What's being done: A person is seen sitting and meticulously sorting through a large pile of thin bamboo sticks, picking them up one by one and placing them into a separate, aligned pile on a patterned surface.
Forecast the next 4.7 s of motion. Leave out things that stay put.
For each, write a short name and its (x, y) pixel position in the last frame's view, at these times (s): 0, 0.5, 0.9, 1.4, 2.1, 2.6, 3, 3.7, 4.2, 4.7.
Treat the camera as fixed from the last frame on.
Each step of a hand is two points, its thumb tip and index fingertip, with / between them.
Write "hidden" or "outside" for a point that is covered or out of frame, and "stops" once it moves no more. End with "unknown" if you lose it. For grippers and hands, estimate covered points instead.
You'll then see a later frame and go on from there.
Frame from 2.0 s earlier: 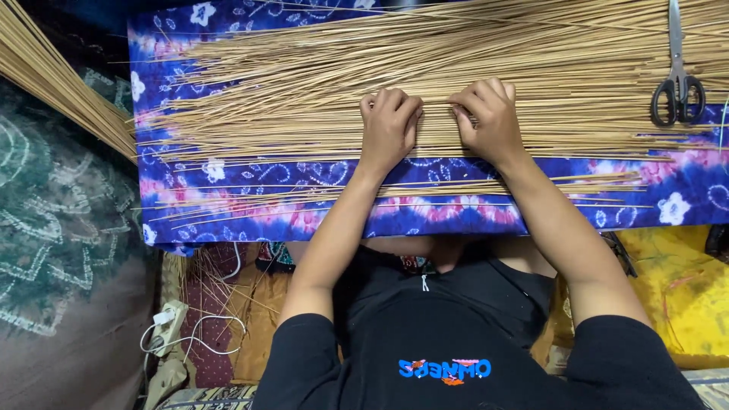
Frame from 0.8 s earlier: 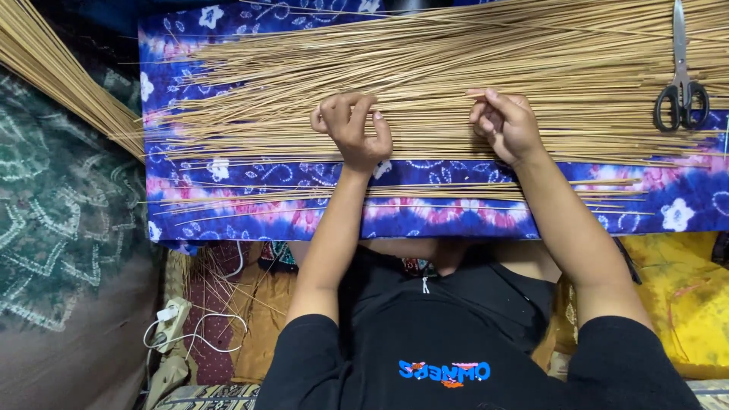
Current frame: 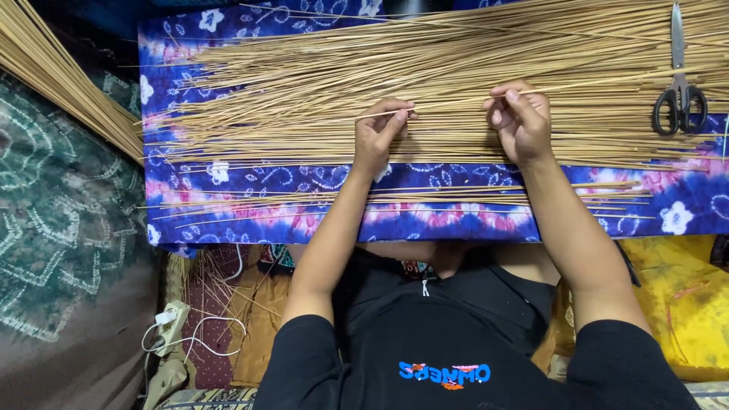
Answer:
left hand: (406, 111)/(414, 106) (407, 112)/(418, 112) (410, 114)/(419, 115) (398, 108)/(408, 107) (395, 106)/(406, 106) (388, 103)/(401, 104) (392, 103)/(400, 102) (379, 99)/(387, 95) stops
right hand: (511, 92)/(494, 91) (493, 100)/(475, 103) (491, 99)/(475, 104) (496, 96)/(477, 99) (497, 91)/(481, 95) (507, 93)/(482, 97) (490, 96)/(474, 96) (502, 90)/(485, 92) stops

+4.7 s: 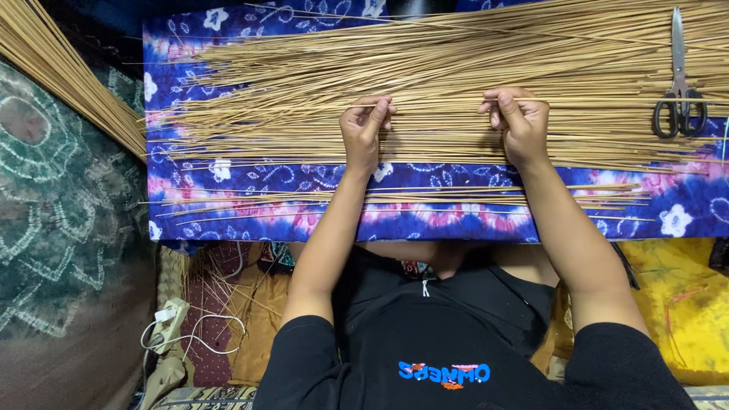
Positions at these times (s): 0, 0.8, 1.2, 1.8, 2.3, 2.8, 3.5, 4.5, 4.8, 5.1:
left hand: (385, 101)/(389, 98) (388, 102)/(390, 105) (387, 103)/(392, 101) (400, 109)/(407, 108) (395, 107)/(402, 106) (390, 101)/(397, 102) (390, 106)/(401, 106) stops
right hand: (502, 92)/(486, 93) (497, 94)/(482, 95) (518, 89)/(497, 89) (501, 97)/(482, 98) (510, 89)/(490, 93) (514, 87)/(492, 91) (511, 93)/(495, 95) (519, 88)/(499, 95) (526, 86)/(507, 91) (520, 88)/(502, 93)

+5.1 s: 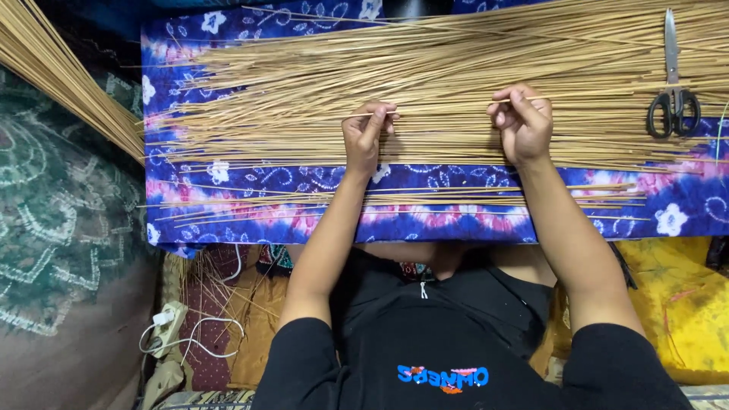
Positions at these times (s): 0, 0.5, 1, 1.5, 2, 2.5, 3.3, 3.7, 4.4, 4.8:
left hand: (383, 106)/(395, 107) (382, 108)/(393, 108) (386, 109)/(397, 108) (382, 107)/(393, 107) (364, 101)/(375, 100) (367, 102)/(378, 100) (374, 105)/(385, 103) (377, 105)/(388, 103) (367, 104)/(376, 100) (369, 105)/(379, 102)
right hand: (516, 90)/(499, 94) (517, 89)/(496, 94) (509, 91)/(493, 95) (503, 96)/(491, 95) (512, 90)/(501, 89) (499, 96)/(490, 94) (511, 89)/(501, 91) (516, 86)/(505, 89) (531, 85)/(511, 86) (533, 88)/(513, 89)

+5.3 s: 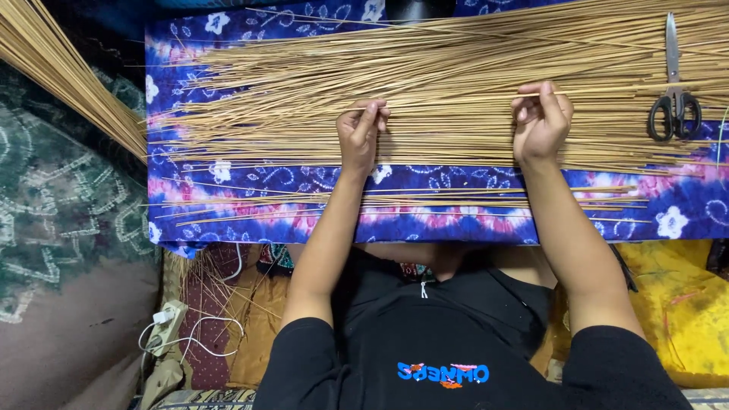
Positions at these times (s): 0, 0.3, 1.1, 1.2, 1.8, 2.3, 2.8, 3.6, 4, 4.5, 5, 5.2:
left hand: (373, 105)/(383, 102) (381, 107)/(392, 104) (391, 111)/(401, 108) (384, 108)/(394, 105) (373, 105)/(383, 100) (374, 104)/(383, 99) (375, 106)/(387, 102) (377, 105)/(389, 102) (389, 109)/(399, 108) (387, 107)/(398, 107) (378, 104)/(389, 104) (374, 103)/(385, 102)
right hand: (546, 84)/(523, 86) (529, 88)/(506, 90) (502, 97)/(482, 99) (519, 91)/(497, 93) (545, 85)/(522, 87) (542, 84)/(520, 86) (539, 86)/(517, 86) (531, 87)/(507, 90) (512, 95)/(487, 97) (511, 93)/(486, 97) (534, 80)/(504, 90) (539, 78)/(510, 87)

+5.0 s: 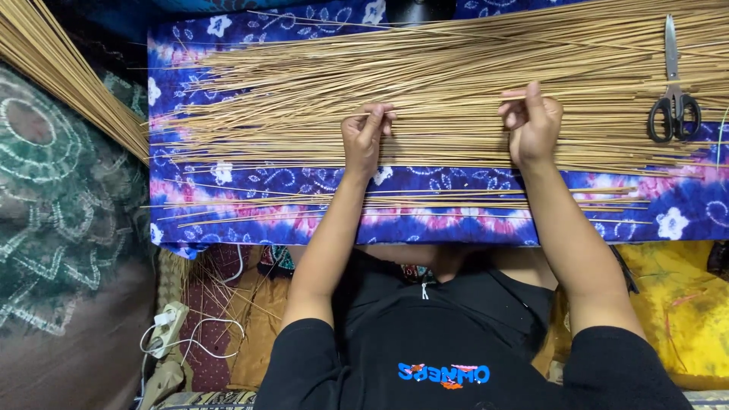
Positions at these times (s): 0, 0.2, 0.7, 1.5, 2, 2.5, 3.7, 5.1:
right hand: (534, 82)/(504, 92) (539, 81)/(510, 90) (525, 85)/(500, 95) (547, 83)/(526, 90) (534, 87)/(517, 97) (518, 91)/(499, 103) (542, 88)/(507, 95) (557, 87)/(529, 90)

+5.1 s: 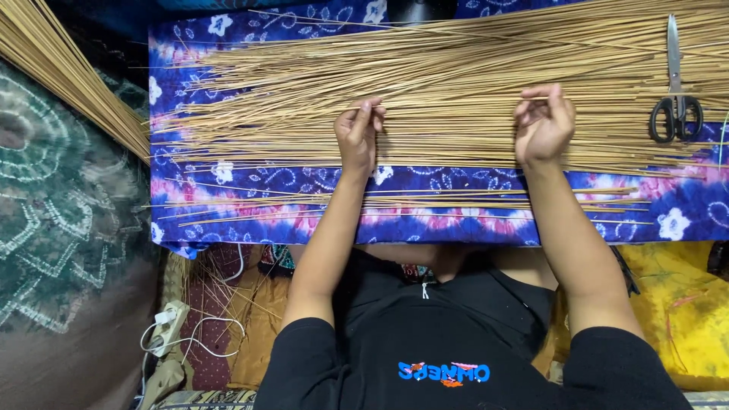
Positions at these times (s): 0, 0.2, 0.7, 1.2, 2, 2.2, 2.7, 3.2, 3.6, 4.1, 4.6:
left hand: (367, 103)/(378, 100) (373, 105)/(383, 102) (370, 103)/(380, 103) (378, 106)/(388, 103) (364, 102)/(377, 101) (382, 106)/(392, 106) (390, 107)/(399, 108) (381, 105)/(392, 105) (382, 106)/(392, 105) (388, 107)/(398, 106) (380, 105)/(391, 102)
right hand: (560, 86)/(531, 89) (541, 86)/(515, 94) (547, 80)/(516, 87) (541, 80)/(508, 90) (569, 78)/(532, 89) (528, 81)/(502, 93) (531, 83)/(504, 94) (523, 86)/(498, 94) (549, 83)/(522, 89) (536, 84)/(503, 94) (528, 85)/(497, 93)

